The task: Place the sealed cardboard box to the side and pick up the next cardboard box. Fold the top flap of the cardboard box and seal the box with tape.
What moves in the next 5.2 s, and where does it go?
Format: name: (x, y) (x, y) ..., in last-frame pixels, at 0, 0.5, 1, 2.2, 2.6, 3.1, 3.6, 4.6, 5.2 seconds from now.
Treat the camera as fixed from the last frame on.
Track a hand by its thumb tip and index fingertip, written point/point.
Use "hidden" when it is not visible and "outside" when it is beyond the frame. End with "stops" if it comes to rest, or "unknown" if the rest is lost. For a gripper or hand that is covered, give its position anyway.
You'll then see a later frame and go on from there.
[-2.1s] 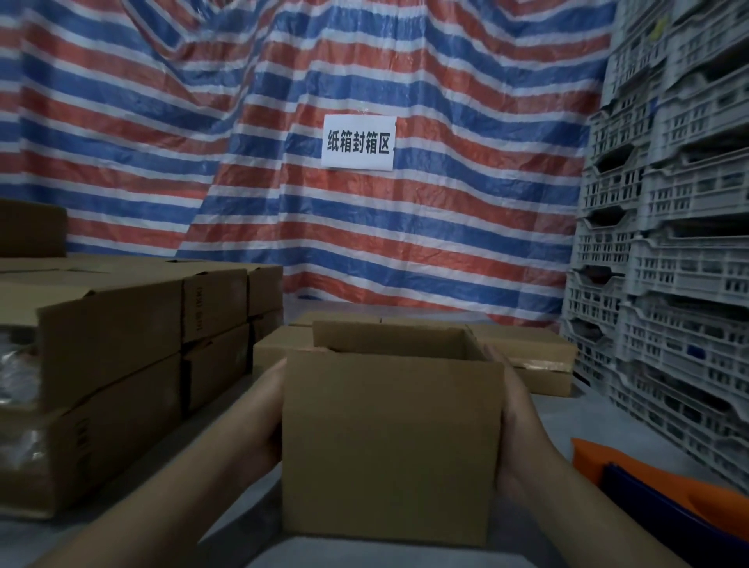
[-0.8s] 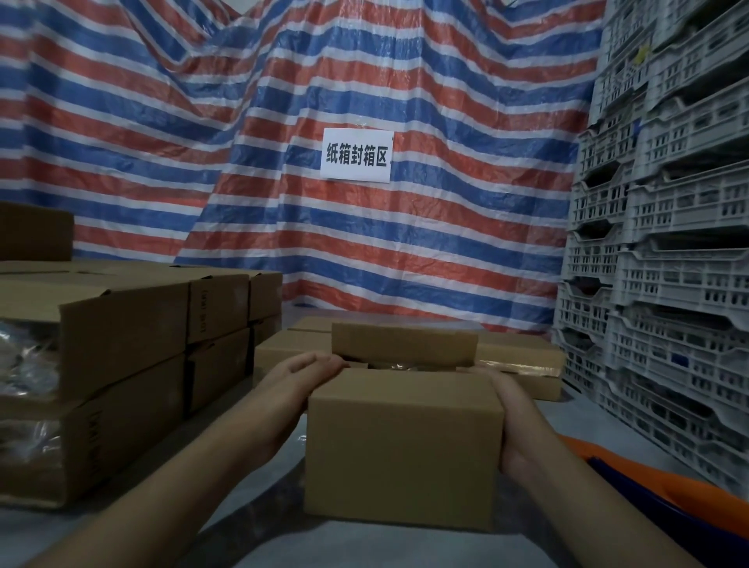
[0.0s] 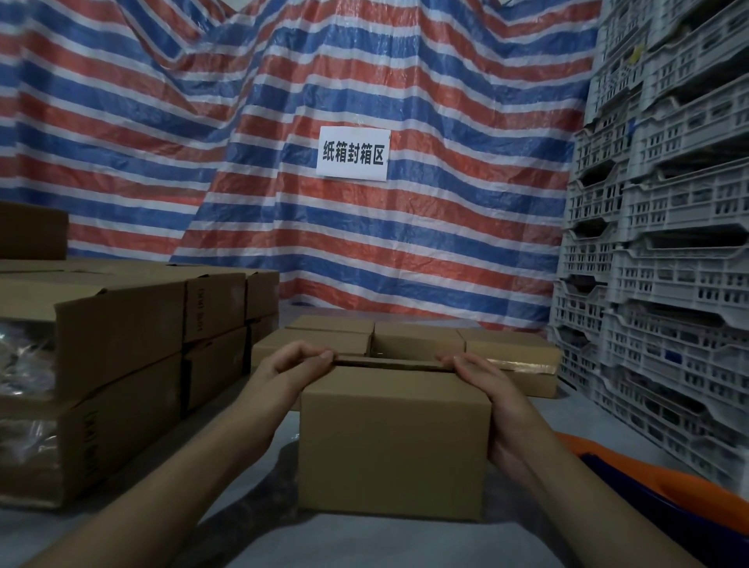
small brown cardboard box: (394, 436) (394, 436) (398, 453) (412, 477) stops
orange and blue tape dispenser: (655, 492) (655, 492) (655, 492) (532, 310) (468, 332) (470, 333) (471, 339) (462, 354) (461, 356)
left hand: (333, 355)/(339, 365) (346, 351)/(347, 361) (455, 411)/(437, 365) (394, 303)/(421, 360) (367, 294)/(390, 330) (371, 299)/(387, 322) (363, 329)/(378, 339) (285, 338)/(301, 341) (288, 342)/(297, 366)
right hand: (449, 362)/(436, 356) (446, 364)/(432, 367) (461, 360)/(448, 365) (534, 239)/(522, 276) (440, 259)/(438, 301) (441, 260)/(441, 305) (433, 267)/(444, 312) (401, 289)/(426, 321) (399, 294)/(420, 324)

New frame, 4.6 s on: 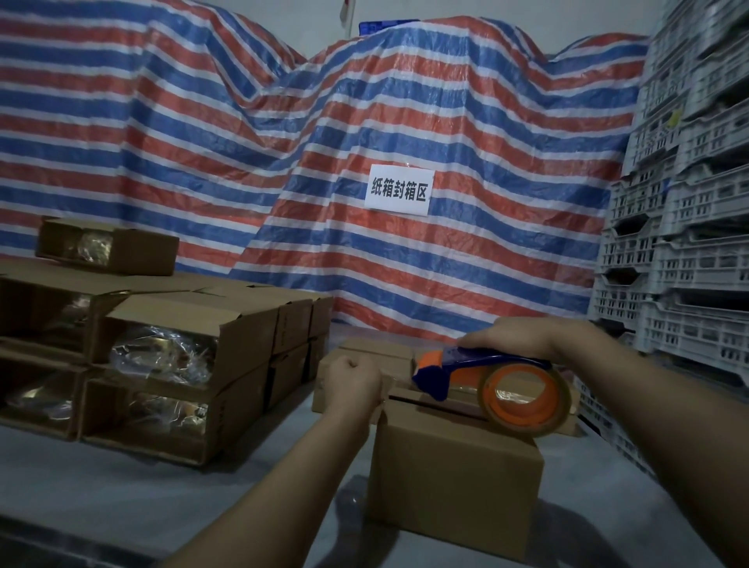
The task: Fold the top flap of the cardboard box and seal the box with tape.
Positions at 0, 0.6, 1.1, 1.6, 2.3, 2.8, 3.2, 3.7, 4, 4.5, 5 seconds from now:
orange and blue tape dispenser: (494, 388) (490, 390) (493, 390) (489, 392) (486, 393) (485, 395) (487, 394) (500, 392) (580, 416) (582, 417) (645, 440)
left hand: (362, 363)/(374, 366) (364, 366)/(368, 384) (374, 359)/(364, 380) (367, 377)/(361, 390) (382, 410)/(381, 434) (383, 401)/(385, 439) (396, 370)/(390, 401) (402, 392)/(393, 414) (401, 393)/(394, 415) (498, 433)/(471, 404) (496, 451)/(464, 413)
right hand: (451, 334)/(468, 360) (449, 338)/(463, 361) (456, 337)/(465, 361) (447, 340)/(463, 361) (447, 343)/(458, 362) (450, 357)/(456, 370) (452, 361)/(453, 370) (458, 343)/(476, 366) (522, 362)/(553, 388) (515, 366)/(544, 385) (573, 375)/(602, 403)

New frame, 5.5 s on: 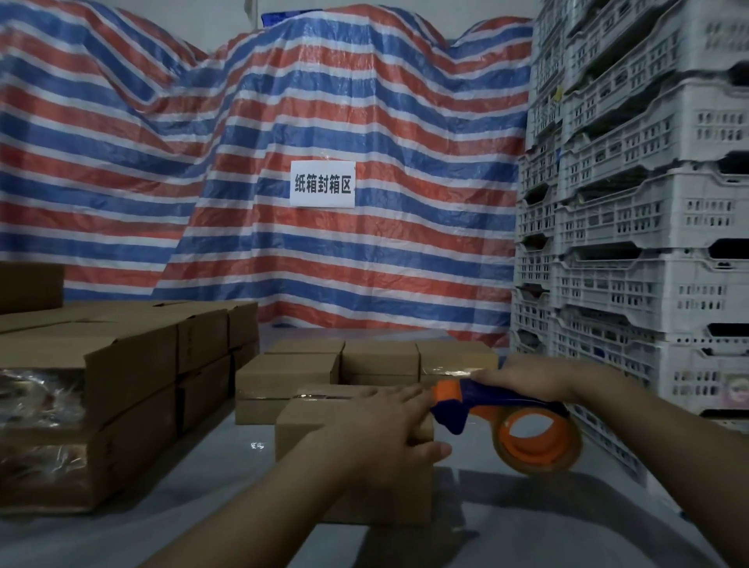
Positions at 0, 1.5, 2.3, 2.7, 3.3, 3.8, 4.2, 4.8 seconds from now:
orange and blue tape dispenser: (507, 419) (538, 481) stops
left hand: (449, 442)/(438, 381) (449, 442)/(442, 396) (392, 399)/(373, 328) (319, 394)/(292, 345) (312, 379)/(315, 345) (320, 393)/(323, 398) (321, 398)/(322, 412) (321, 394)/(333, 387)
right hand: (463, 368)/(467, 382) (487, 397)/(520, 428) (412, 387)/(410, 380) (405, 389)/(414, 372) (391, 388)/(388, 348) (392, 388)/(386, 392) (390, 396)/(394, 413) (357, 417)/(361, 423)

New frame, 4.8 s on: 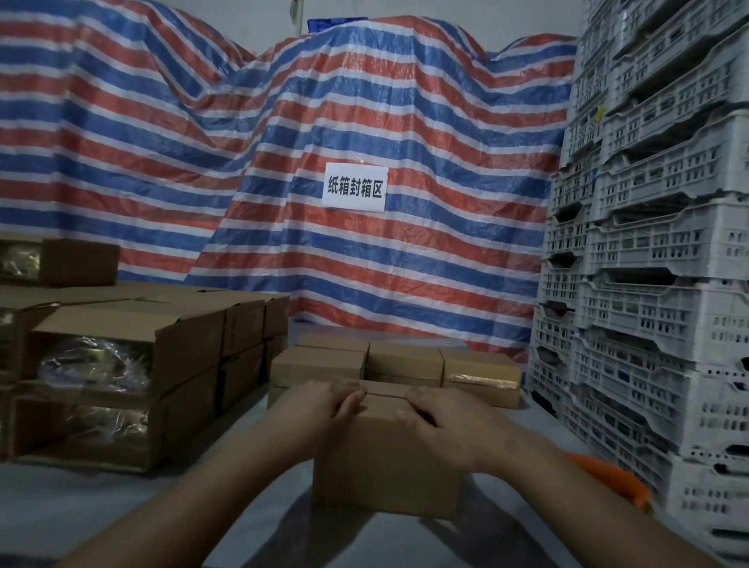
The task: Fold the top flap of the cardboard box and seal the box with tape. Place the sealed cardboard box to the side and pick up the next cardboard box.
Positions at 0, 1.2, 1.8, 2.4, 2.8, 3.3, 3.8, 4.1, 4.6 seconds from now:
small brown cardboard box: (387, 447) (388, 448) (391, 450) (416, 426) (416, 413) (409, 388) (398, 384) (398, 384) hidden
left hand: (362, 388)/(371, 382) (360, 391)/(345, 372) (354, 424)/(342, 394) (373, 386)/(370, 396) (402, 408)/(402, 375) (391, 384)/(389, 363) (359, 348)/(356, 353) (272, 315)/(247, 346) (11, 199)/(5, 223)
right hand: (395, 412)/(397, 418) (402, 415)/(429, 378) (430, 426)/(453, 395) (454, 388)/(448, 402) (437, 415)/(440, 399) (426, 390)/(430, 380) (383, 365)/(388, 366) (302, 333)/(306, 360) (88, 222)/(104, 227)

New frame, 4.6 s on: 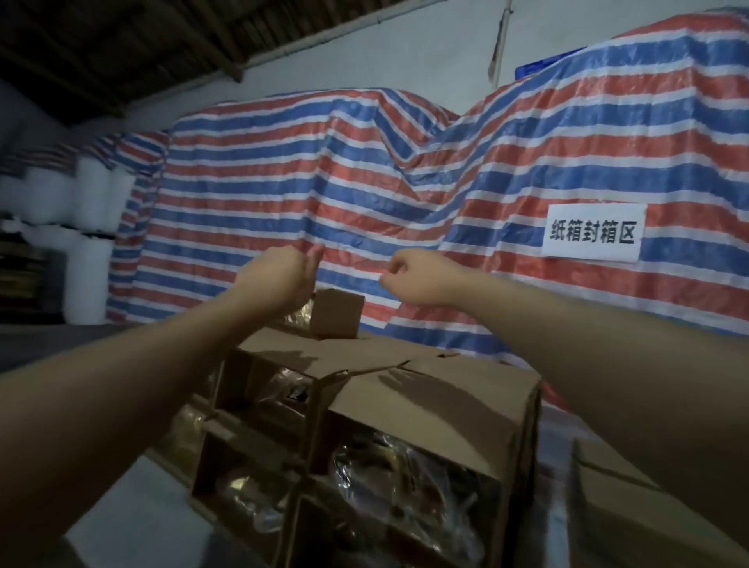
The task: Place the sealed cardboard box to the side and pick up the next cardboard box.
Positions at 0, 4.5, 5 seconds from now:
small brown cardboard box: (318, 313) outside outside
left hand: (318, 250)/(308, 275) outside outside
right hand: (378, 275)/(388, 281) outside unknown

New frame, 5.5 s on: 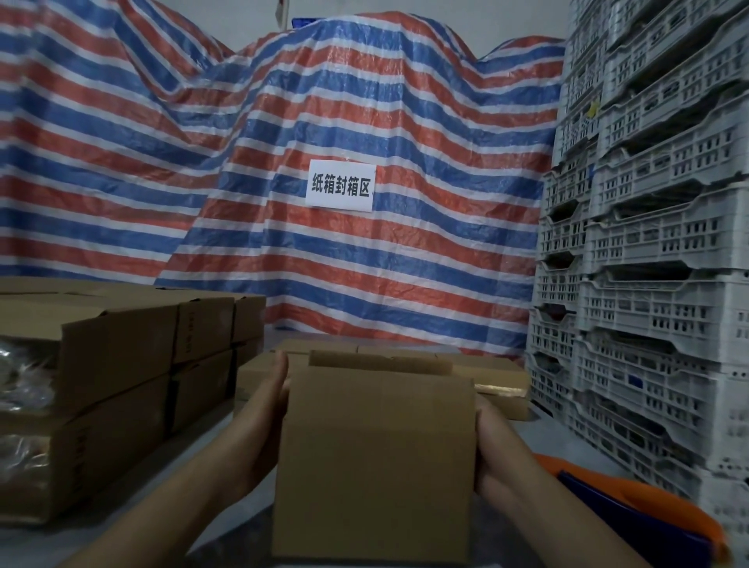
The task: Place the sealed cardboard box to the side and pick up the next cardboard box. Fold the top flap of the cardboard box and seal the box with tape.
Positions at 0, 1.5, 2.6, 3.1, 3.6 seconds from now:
orange and blue tape dispenser: (632, 515) (632, 515) (633, 537) (555, 384) (411, 350)
small brown cardboard box: (377, 459) (375, 475) (388, 499) stops
left hand: (287, 350)/(335, 379) (307, 388)/(328, 386) (440, 457)/(425, 399) (388, 337)/(401, 373) (318, 326)/(353, 355)
right hand: (433, 390)/(416, 396) (434, 403)/(413, 401) (554, 477)/(604, 505) (534, 325)/(552, 386) (390, 290)/(404, 338)

